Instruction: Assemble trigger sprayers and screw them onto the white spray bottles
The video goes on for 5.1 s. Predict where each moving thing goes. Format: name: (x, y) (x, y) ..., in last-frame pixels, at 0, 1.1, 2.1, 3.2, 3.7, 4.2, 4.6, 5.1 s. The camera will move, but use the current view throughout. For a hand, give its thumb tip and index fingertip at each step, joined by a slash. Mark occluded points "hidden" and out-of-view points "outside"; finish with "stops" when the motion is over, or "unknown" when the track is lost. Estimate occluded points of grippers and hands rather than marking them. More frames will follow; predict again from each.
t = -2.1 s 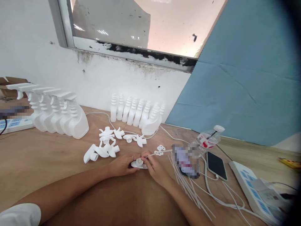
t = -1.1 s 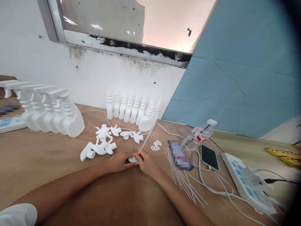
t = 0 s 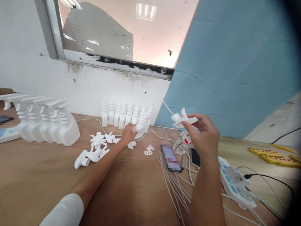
white trigger sprayer: (184, 119) (175, 130) (143, 126) (134, 127) (134, 128) (134, 129) (133, 129) (138, 131)
white spray bottle: (141, 127) (116, 116) hidden (126, 155) (128, 156) (128, 157) (128, 156) (131, 159)
thin white dip tube: (168, 107) (154, 127) hidden hidden hidden hidden hidden hidden
left hand: (137, 131)/(136, 125) (107, 118)/(113, 112) unknown
right hand: (181, 120)/(189, 114) (178, 131)/(177, 121) (148, 128)/(149, 124) (130, 137)/(131, 131) (129, 136)/(131, 132) (130, 135)/(130, 133) (132, 137)/(132, 134) (129, 141)/(131, 136)

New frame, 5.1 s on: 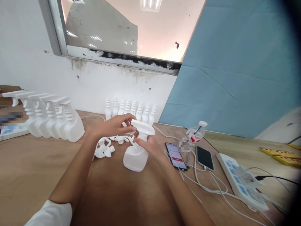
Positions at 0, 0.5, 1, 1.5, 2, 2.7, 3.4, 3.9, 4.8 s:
white trigger sprayer: (143, 128) (150, 130) (100, 98) (79, 103) (75, 102) stops
white spray bottle: (136, 156) (137, 157) (102, 123) (84, 126) stops
white trigger sprayer: hidden hidden (97, 152) (97, 152) (97, 152) (97, 152) (94, 149) (123, 161) (136, 164)
left hand: (136, 130)/(136, 126) (131, 156)/(132, 147) (96, 131)/(93, 124) (84, 132)/(78, 129) (83, 132)/(77, 127) (99, 146)/(100, 141) (100, 147)/(96, 147) (123, 164)/(122, 161) (134, 170)/(138, 162)
right hand: (134, 138)/(136, 134) (137, 133)/(137, 133) (147, 148)/(148, 135) (150, 158)/(145, 156) (149, 158)/(147, 160) (149, 158)/(146, 160) (150, 157)/(148, 150) (153, 155)/(148, 149) (156, 151)/(153, 151)

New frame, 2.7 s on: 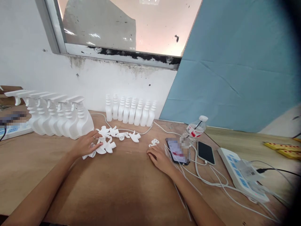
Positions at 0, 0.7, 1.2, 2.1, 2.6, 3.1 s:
white trigger sprayer: (99, 149) (96, 145) (124, 156) (137, 159) stops
small white gasket ring: hidden (150, 147) (150, 147) (150, 147) (137, 156) hidden
left hand: (101, 142)/(101, 137) (101, 143)/(97, 143) (124, 159)/(123, 156) (135, 164)/(138, 157) (135, 162)/(137, 155) (135, 163)/(138, 157)
right hand: (150, 153)/(147, 155) (151, 152)/(149, 146) (154, 150)/(148, 145) (156, 146)/(153, 146) (142, 158)/(137, 157) (139, 163)/(135, 156)

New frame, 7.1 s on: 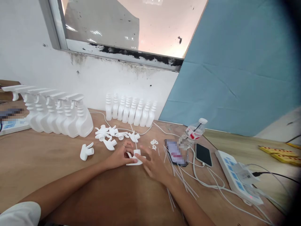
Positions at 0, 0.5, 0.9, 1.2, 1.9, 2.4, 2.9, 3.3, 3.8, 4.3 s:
white trigger sprayer: (136, 158) (167, 144) (252, 111) (262, 112) (158, 115) (142, 123) (142, 125) stops
white spray bottle: (109, 109) (109, 106) (112, 102) (118, 108) (139, 133) (132, 149) (130, 152) stops
thin white dip tube: (135, 138) (147, 132) (187, 118) (190, 117) hidden hidden hidden hidden hidden hidden
left hand: (137, 164)/(135, 150) (114, 108)/(105, 103) (111, 110)/(109, 101) (112, 113)/(116, 102) (135, 143)/(142, 131) (136, 124)/(138, 115) (134, 121)/(139, 119) (136, 122)/(140, 120) stops
right hand: (146, 161)/(136, 154) (164, 148)/(167, 140) (235, 121)/(230, 115) (243, 124)/(236, 114) (158, 125)/(155, 117) (143, 129)/(141, 127) (137, 132)/(144, 122) (138, 132)/(139, 130) (141, 133)/(139, 127) (141, 134)/(139, 130)

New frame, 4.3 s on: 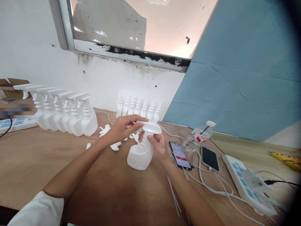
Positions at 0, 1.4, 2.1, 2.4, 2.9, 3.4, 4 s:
white trigger sprayer: (150, 128) (147, 126) (148, 119) (106, 97) (92, 99) stops
white spray bottle: (140, 155) (139, 157) (126, 135) (102, 122) (98, 123) stops
white trigger sprayer: (88, 146) (105, 148) (111, 149) (111, 149) (111, 149) (111, 149) (137, 157)
small white gasket ring: hidden hidden (155, 151) (155, 151) (155, 151) (155, 150) (148, 149)
left hand: (143, 124)/(147, 122) (116, 137)/(114, 128) (119, 145)/(119, 135) (102, 131)/(96, 126) (101, 132)/(93, 131) (108, 146)/(102, 142) (135, 162)/(138, 156)
right hand: (148, 135)/(146, 131) (137, 137)/(136, 134) (147, 135)/(146, 123) (156, 140)/(154, 133) (160, 150)/(157, 150) (156, 152)/(152, 149) (150, 151)/(146, 150)

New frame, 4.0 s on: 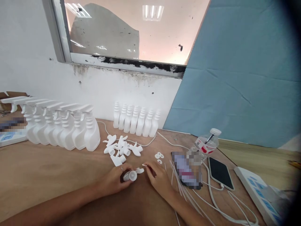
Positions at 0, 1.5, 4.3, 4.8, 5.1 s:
white trigger sprayer: (133, 175) (138, 173) stops
left hand: (130, 182)/(134, 173) (135, 174)/(139, 172) (135, 177)/(140, 167) stops
right hand: (148, 167)/(144, 166) (140, 176)/(136, 173) unknown

